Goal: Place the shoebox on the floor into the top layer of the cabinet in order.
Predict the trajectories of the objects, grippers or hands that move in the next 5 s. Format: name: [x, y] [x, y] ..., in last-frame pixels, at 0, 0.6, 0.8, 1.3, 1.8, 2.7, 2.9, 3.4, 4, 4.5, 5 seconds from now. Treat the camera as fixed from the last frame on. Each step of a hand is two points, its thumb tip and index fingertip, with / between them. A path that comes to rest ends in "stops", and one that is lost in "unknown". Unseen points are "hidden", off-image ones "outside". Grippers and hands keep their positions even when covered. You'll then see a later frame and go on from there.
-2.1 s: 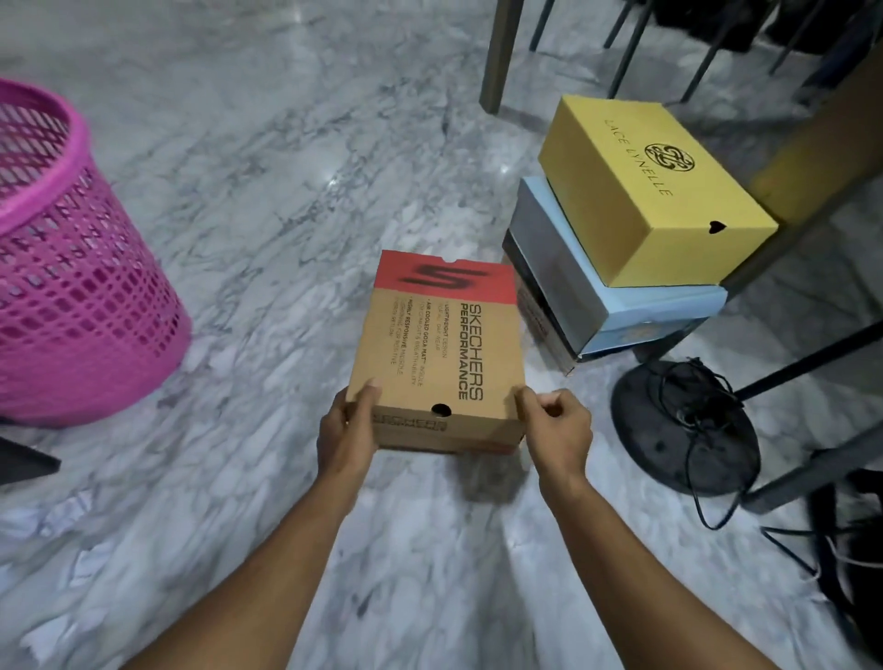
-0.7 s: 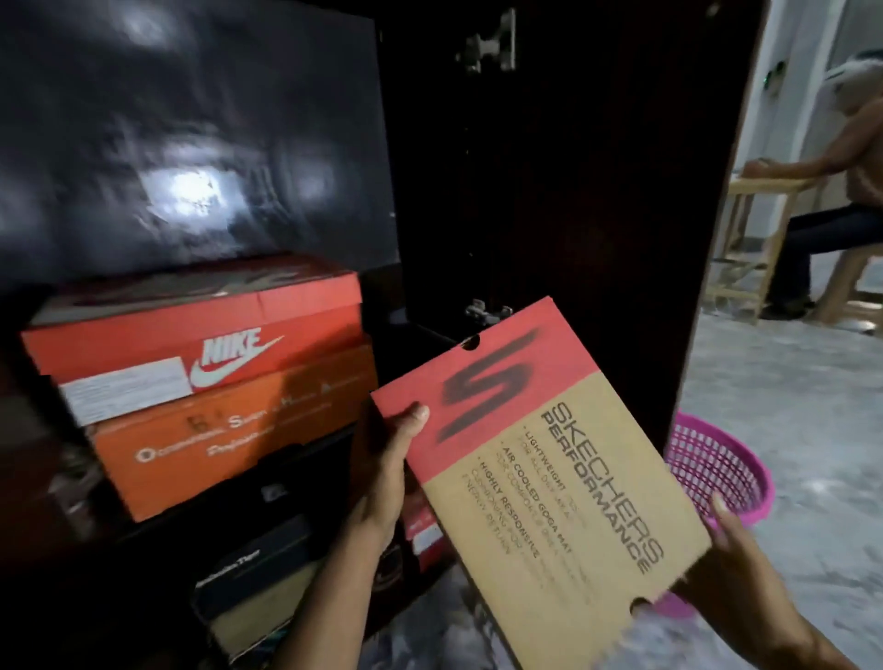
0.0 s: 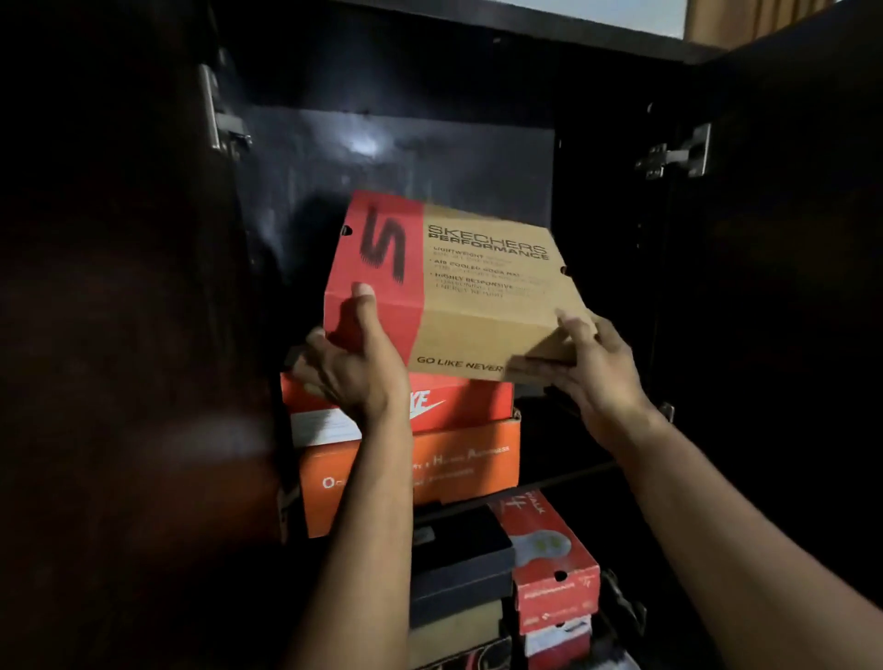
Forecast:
tan and red Skechers shoebox: [453, 287] [382, 314] [399, 329] stops
yellow Lace Lynelle shoebox: hidden hidden hidden hidden hidden hidden hidden hidden outside [670, 531] [576, 437]
left hand: [357, 291]/[329, 319] [342, 324]/[290, 322] [421, 354]/[405, 341] [753, 557]/[752, 538] outside unknown
right hand: [565, 314]/[561, 313] [476, 306]/[476, 306] [525, 342]/[522, 338] [866, 623]/[858, 613] unknown

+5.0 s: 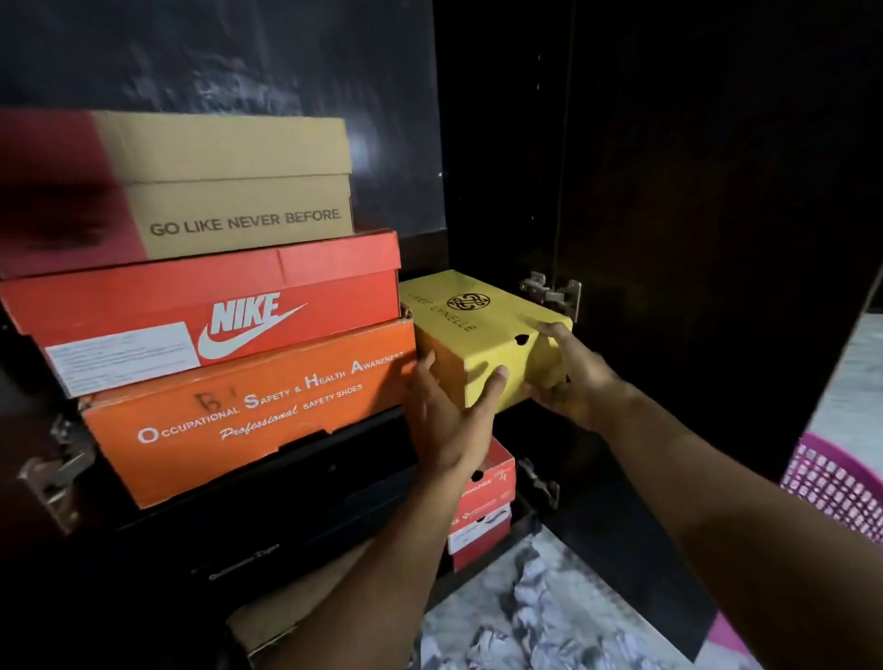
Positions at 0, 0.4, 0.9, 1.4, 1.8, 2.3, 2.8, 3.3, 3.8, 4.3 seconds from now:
yellow Lace Lynelle shoebox: [480, 329] [452, 310] [460, 336] stops
light blue Veranevada shoebox: hidden hidden hidden hidden hidden hidden hidden outside [743, 637] [535, 315]
left hand: [507, 366]/[440, 353] [438, 366]/[432, 368] [579, 430]/[570, 425] outside outside unknown
right hand: [534, 324]/[536, 347] [487, 306]/[492, 330] [613, 417]/[614, 421] outside unknown

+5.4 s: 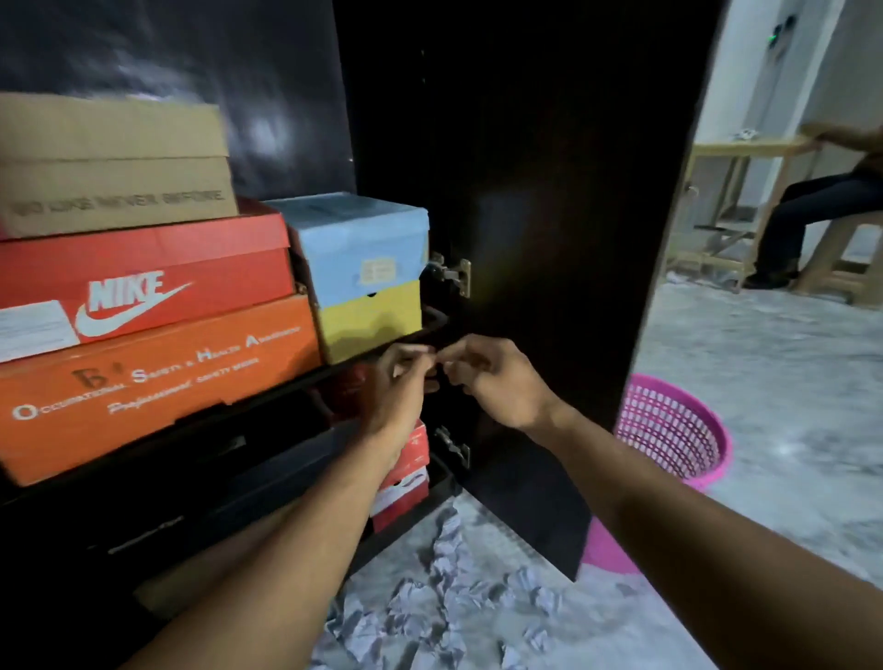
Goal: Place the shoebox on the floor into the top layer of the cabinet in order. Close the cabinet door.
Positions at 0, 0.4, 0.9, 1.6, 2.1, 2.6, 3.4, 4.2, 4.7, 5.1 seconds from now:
black Skechers GoWalk shoebox: outside outside outside outside outside [801, 630] [363, 186] [334, 169] [330, 151] [330, 151]
dark cabinet door, right-hinged: [573, 249] [573, 249] [573, 249] [573, 249] [573, 249] [573, 249] [573, 249] [573, 249] [573, 249] [539, 62]
left hand: [428, 359]/[434, 357] [685, 566]/[703, 569] outside outside outside [691, 545]/[670, 494] [327, 130]/[325, 168] [326, 171]/[307, 118] [316, 169]/[305, 122] [317, 169]/[304, 125]
right hand: [448, 368]/[435, 365] [786, 601]/[765, 598] outside outside outside [813, 541]/[803, 490] [457, 233]/[457, 247] [415, 143]/[423, 158] outside outside

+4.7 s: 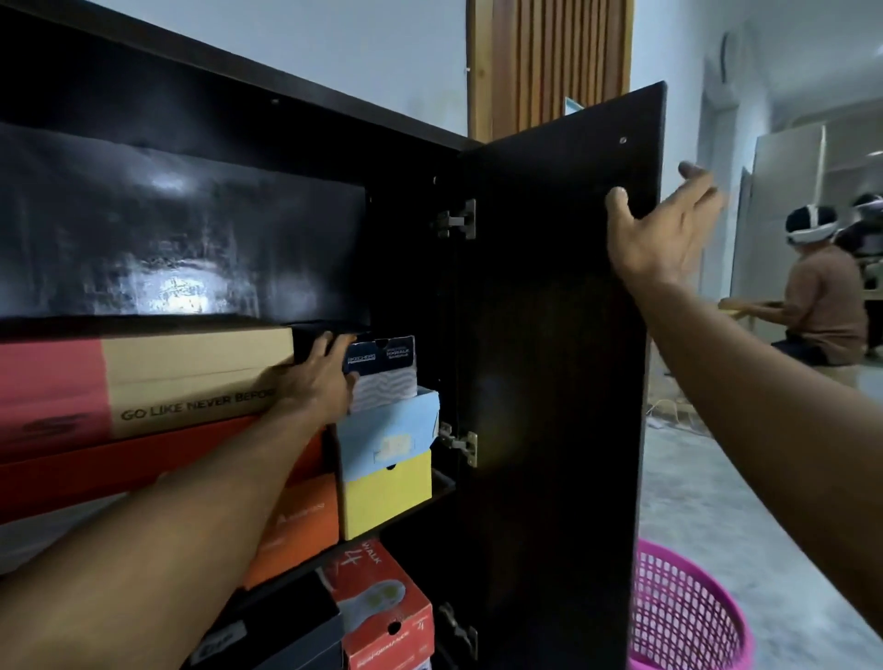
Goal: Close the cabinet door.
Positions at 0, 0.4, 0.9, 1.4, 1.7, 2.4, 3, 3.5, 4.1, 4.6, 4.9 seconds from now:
dark cabinet door, right-hinged: [563, 387] [547, 372] [438, 359] [404, 371] [412, 360] [372, 346] [399, 364] [399, 374] [399, 378] [400, 664] [400, 664]
dark cabinet door, left-hinged: hidden hidden outside outside outside outside [101, 364] [130, 390] [121, 393] outside outside
left hand: [356, 368]/[350, 332] [356, 367]/[348, 333] [362, 380]/[338, 328] [309, 297]/[302, 282] [252, 98]/[250, 86] unknown
right hand: [616, 188]/[674, 171] [600, 158]/[632, 154] [410, 132]/[439, 130] [352, 174]/[349, 188] [329, 188]/[330, 205] [321, 193]/[322, 210] [324, 192]/[319, 204] [322, 190]/[318, 200] [321, 189]/[322, 202] [333, 386]/[334, 376] [374, 638]/[372, 621]

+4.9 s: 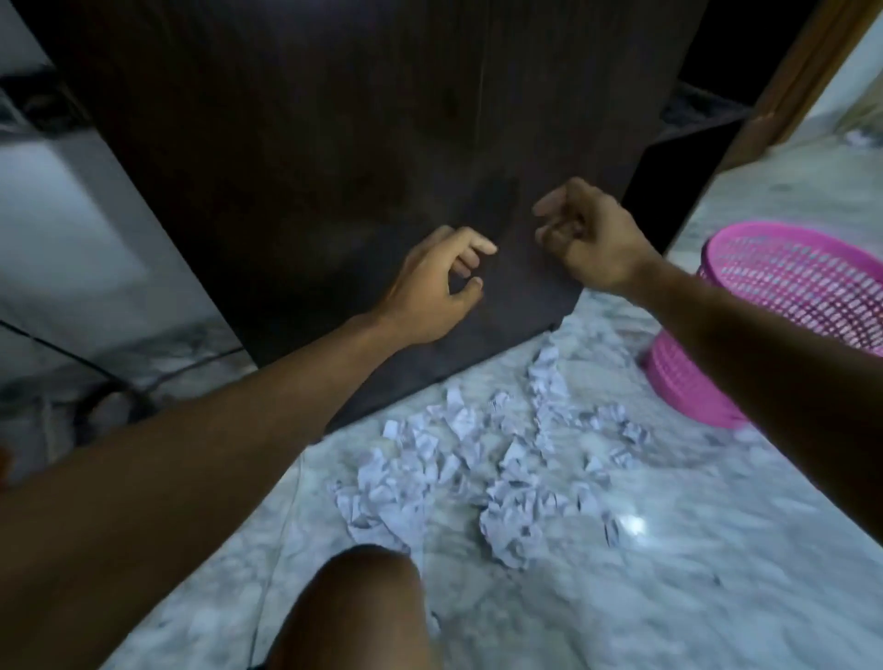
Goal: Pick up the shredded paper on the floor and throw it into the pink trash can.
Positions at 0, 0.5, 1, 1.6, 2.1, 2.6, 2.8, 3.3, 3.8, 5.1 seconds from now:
large bunch of shredded white paper: [476, 463] [476, 463] [476, 463] [531, 440] [528, 455] [514, 471] [513, 474] [496, 472] [473, 438] [517, 395]
left hand: [474, 286]/[485, 261] [457, 436]/[453, 413] [404, 491]/[361, 469] [429, 422]/[391, 409] [474, 435]/[445, 412] [441, 484]/[405, 464] [483, 468]/[446, 443] [546, 599]/[480, 524] [498, 503]/[444, 438] [512, 420]/[520, 388]
right hand: [542, 237]/[540, 222] [583, 422]/[585, 407] [573, 424]/[599, 401] [531, 368]/[553, 348] [512, 429]/[508, 397] [583, 471]/[593, 439] [530, 476]/[528, 431] [602, 565]/[591, 475] [495, 488]/[485, 407] [518, 412]/[518, 381]

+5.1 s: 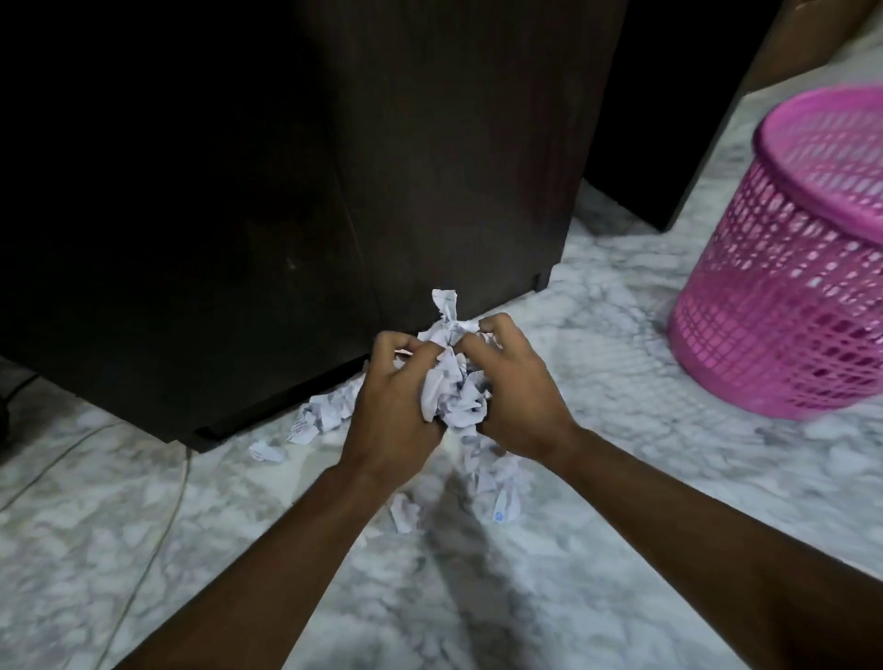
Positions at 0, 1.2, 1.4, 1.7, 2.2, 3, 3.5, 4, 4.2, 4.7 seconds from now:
large bunch of shredded white paper: [453, 373] outside outside outside hidden hidden hidden hidden hidden hidden
small bunch of shredded white paper: [328, 412] [328, 412] [328, 412] [328, 412] [328, 412] [399, 405] [405, 420] [434, 445] [437, 449] [430, 461]
left hand: [439, 412]/[449, 361] outside outside outside [584, 313]/[582, 269] [368, 463]/[309, 421] [389, 427]/[364, 386] [381, 521]/[339, 435] [394, 544]/[353, 432] [423, 511]/[402, 431]
right hand: [448, 399]/[450, 351] outside outside outside [643, 347]/[659, 285] [420, 453]/[434, 368] [369, 415]/[378, 368] [444, 485]/[437, 384] [480, 517]/[462, 397] [421, 510]/[401, 410]

